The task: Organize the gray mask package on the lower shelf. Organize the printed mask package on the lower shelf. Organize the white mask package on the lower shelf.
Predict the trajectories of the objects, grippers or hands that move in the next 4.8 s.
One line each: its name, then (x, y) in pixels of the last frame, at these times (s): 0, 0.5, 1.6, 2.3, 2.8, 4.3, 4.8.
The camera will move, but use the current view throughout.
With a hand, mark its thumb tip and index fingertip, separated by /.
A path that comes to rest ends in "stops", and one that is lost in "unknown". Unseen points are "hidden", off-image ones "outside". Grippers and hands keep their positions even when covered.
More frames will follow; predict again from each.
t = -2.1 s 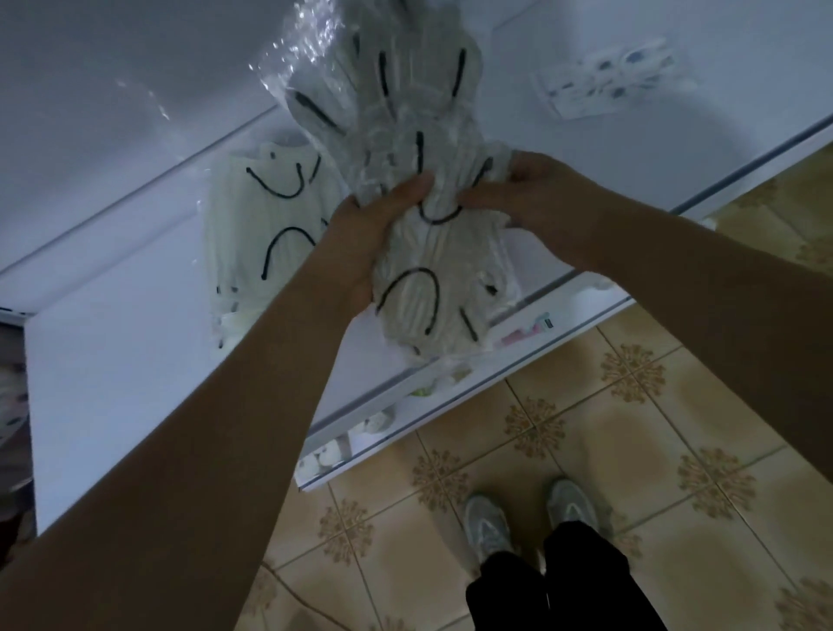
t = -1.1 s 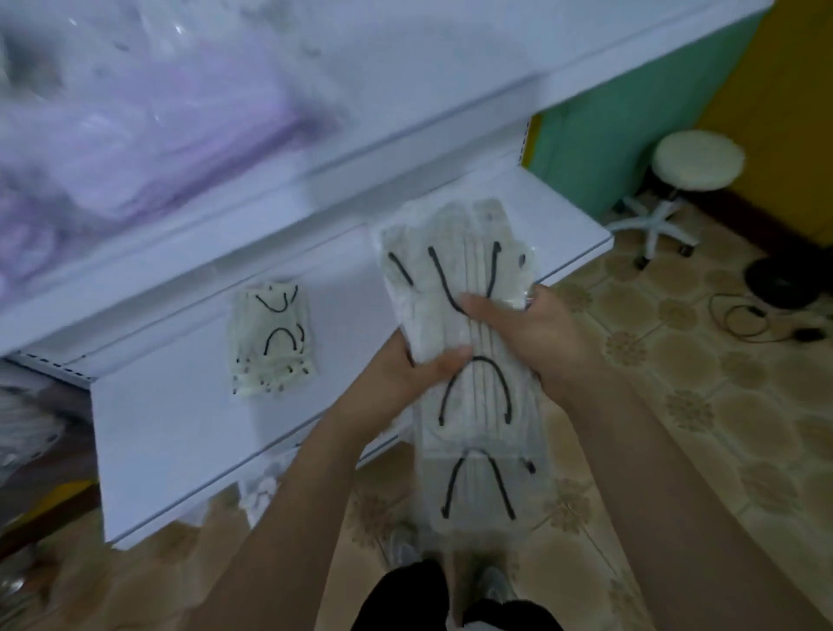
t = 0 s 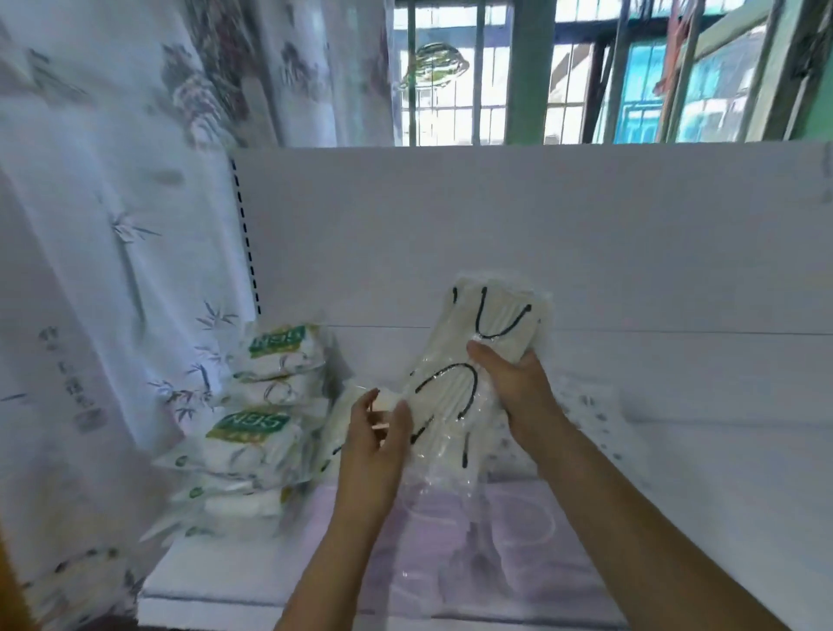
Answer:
gray mask packages with black loops: (462, 377) (424, 407) hidden hidden hidden hidden hidden
left hand: (403, 403)/(386, 391) (450, 436)/(427, 404) outside outside outside outside outside
right hand: (462, 342)/(478, 336) (457, 367)/(494, 351) outside outside outside outside outside

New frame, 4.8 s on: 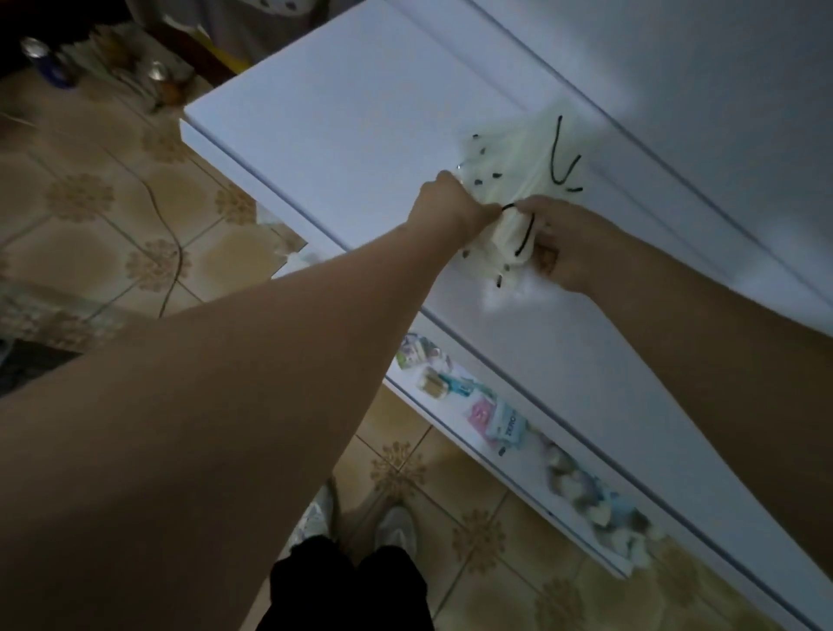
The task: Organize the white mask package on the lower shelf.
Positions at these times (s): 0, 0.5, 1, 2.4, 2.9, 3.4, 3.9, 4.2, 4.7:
white mask packages with black loops: (521, 193) (508, 230) (476, 218) (399, 199) (399, 200) (396, 205) (413, 191) (393, 226) outside
left hand: (505, 201)/(451, 181) (513, 198)/(452, 168) (396, 198)/(391, 200) (392, 201)/(378, 188) (396, 200)/(381, 185) (400, 199)/(377, 188) (397, 169)/(388, 183) (411, 216)/(396, 200) unknown
right hand: (511, 209)/(513, 218) (511, 191)/(512, 205) (575, 216)/(562, 213) (463, 229)/(504, 212) (526, 118)/(540, 137) (491, 198)/(555, 198) (455, 186)/(470, 200) (394, 237)/(451, 188) unknown

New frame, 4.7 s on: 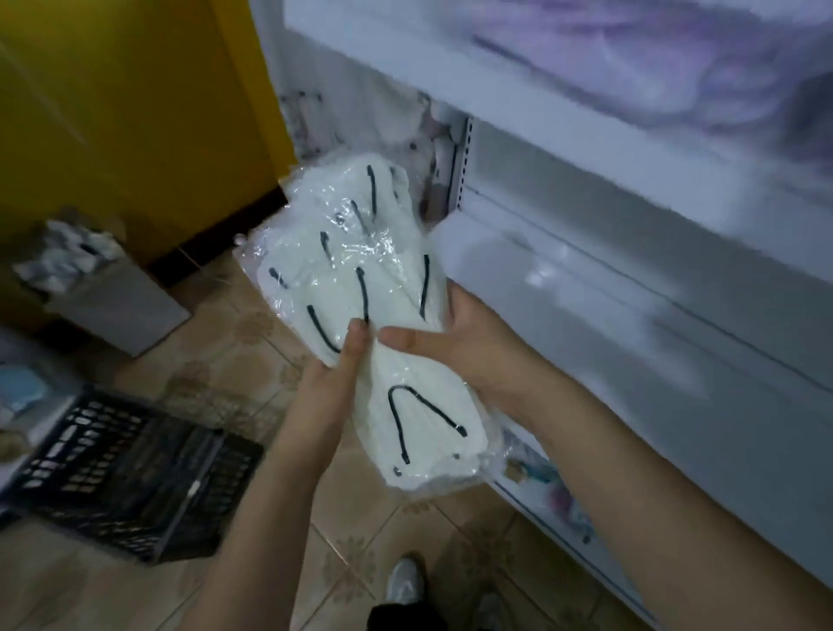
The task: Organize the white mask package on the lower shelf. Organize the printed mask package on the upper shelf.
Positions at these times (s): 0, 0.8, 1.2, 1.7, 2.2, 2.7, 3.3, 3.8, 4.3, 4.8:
white mask packages with black loops: (377, 325) hidden outside outside outside outside stops

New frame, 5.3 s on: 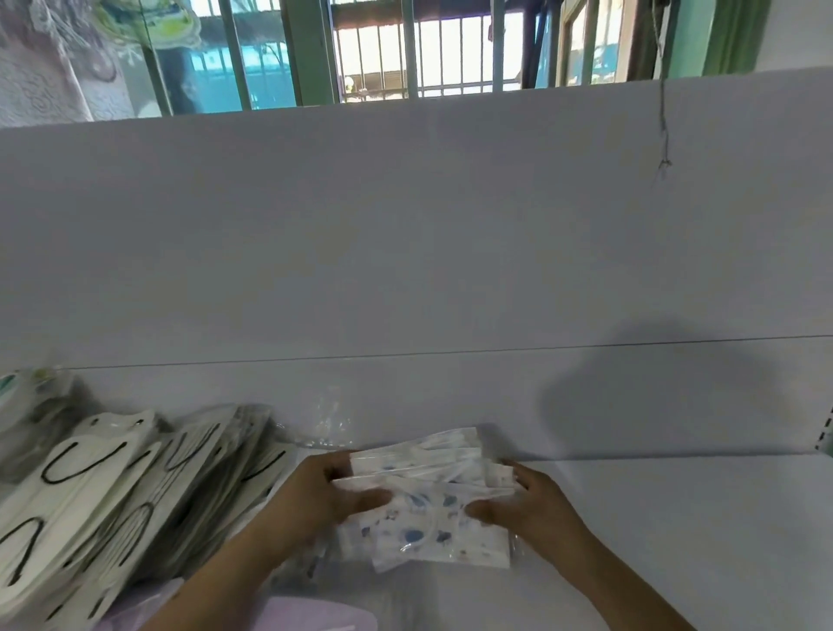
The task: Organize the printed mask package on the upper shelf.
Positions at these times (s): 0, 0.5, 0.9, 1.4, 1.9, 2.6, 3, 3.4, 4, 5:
large stack of printed mask packages: (427, 501) (421, 500) (440, 467) (509, 463) outside outside (826, 457) (832, 460) outside (820, 484)
left hand: (385, 496)/(362, 491) (390, 528)/(388, 454) (403, 485)/(394, 448) (474, 488)/(484, 429) outside outside/(763, 428) outside/(771, 434) (762, 400)/(766, 419) (778, 388)/(763, 396) (810, 443)/(727, 419)
right hand: (463, 518)/(474, 479) (460, 543)/(478, 449) (464, 504)/(474, 476) (550, 507)/(555, 464) outside outside outside outside outside outside

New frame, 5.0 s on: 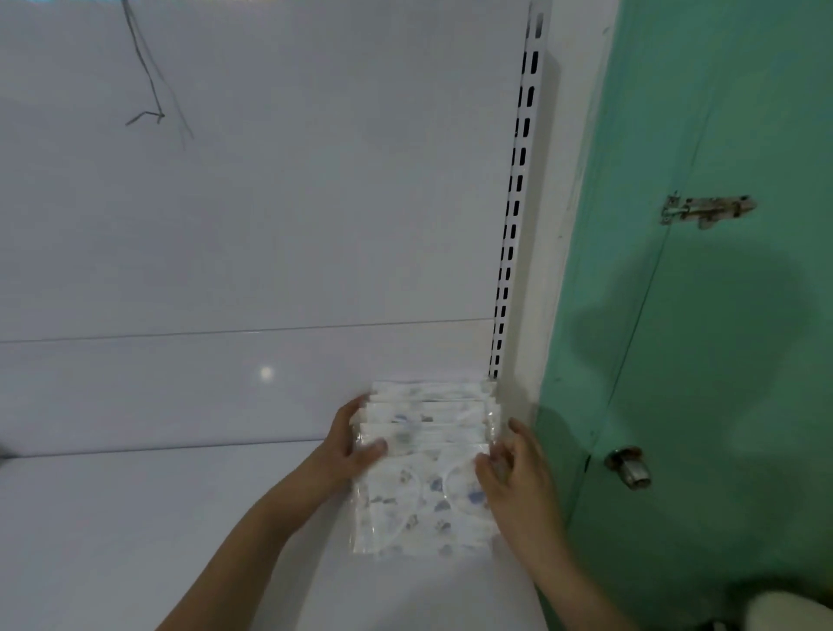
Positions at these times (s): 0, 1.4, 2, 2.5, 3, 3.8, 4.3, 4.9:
large stack of printed mask packages: (426, 468) (421, 476) (420, 508) (420, 509) (424, 506) (419, 517) (421, 504) (417, 510)
left hand: (392, 435)/(376, 403) (387, 422)/(382, 406) (406, 493)/(382, 440) (378, 564)/(360, 498) (385, 551)/(366, 480) (409, 604)/(386, 519) (377, 401)/(358, 429) (366, 482)/(330, 443)
right hand: (472, 458)/(489, 445) (450, 406)/(473, 389) (438, 497)/(490, 417) (464, 546)/(484, 518) (439, 526)/(485, 450) (437, 542)/(445, 499) (442, 413)/(479, 421) (460, 459)/(490, 434)

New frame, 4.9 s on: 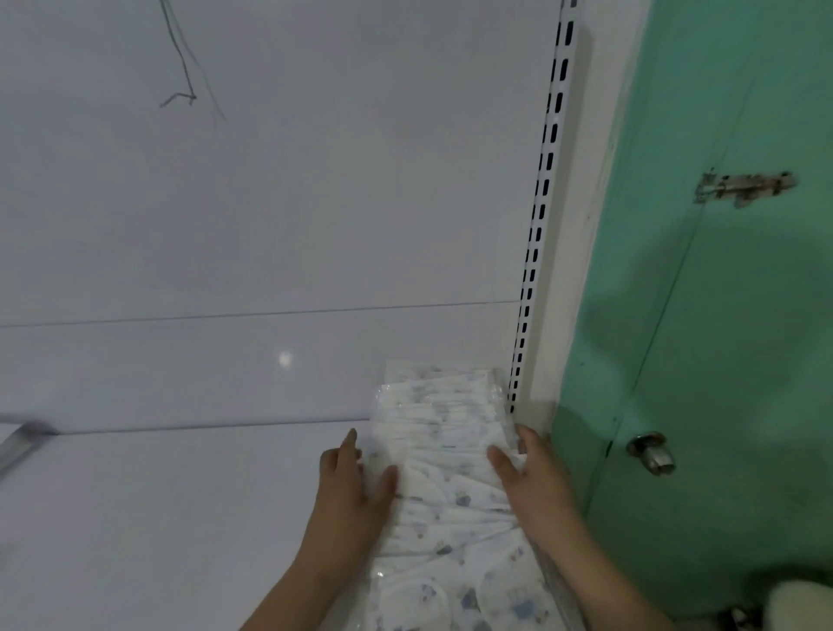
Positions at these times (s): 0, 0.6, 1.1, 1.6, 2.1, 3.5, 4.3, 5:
large stack of printed mask packages: (445, 494) (444, 531) (412, 552) (415, 545) (367, 568) stops
small stack of printed mask packages: hidden hidden hidden hidden hidden outside (158, 573) outside
left hand: (393, 468)/(355, 430) (386, 479)/(363, 445) (384, 565)/(400, 488) (435, 443)/(449, 398) (325, 400)/(329, 369) outside (127, 582)/(133, 517) outside/(411, 578)
right hand: (485, 446)/(513, 422) (512, 475)/(529, 446) (427, 607)/(459, 513) (426, 541)/(455, 462) (380, 397)/(405, 359) outside (199, 589)/(243, 530) outside/(533, 626)

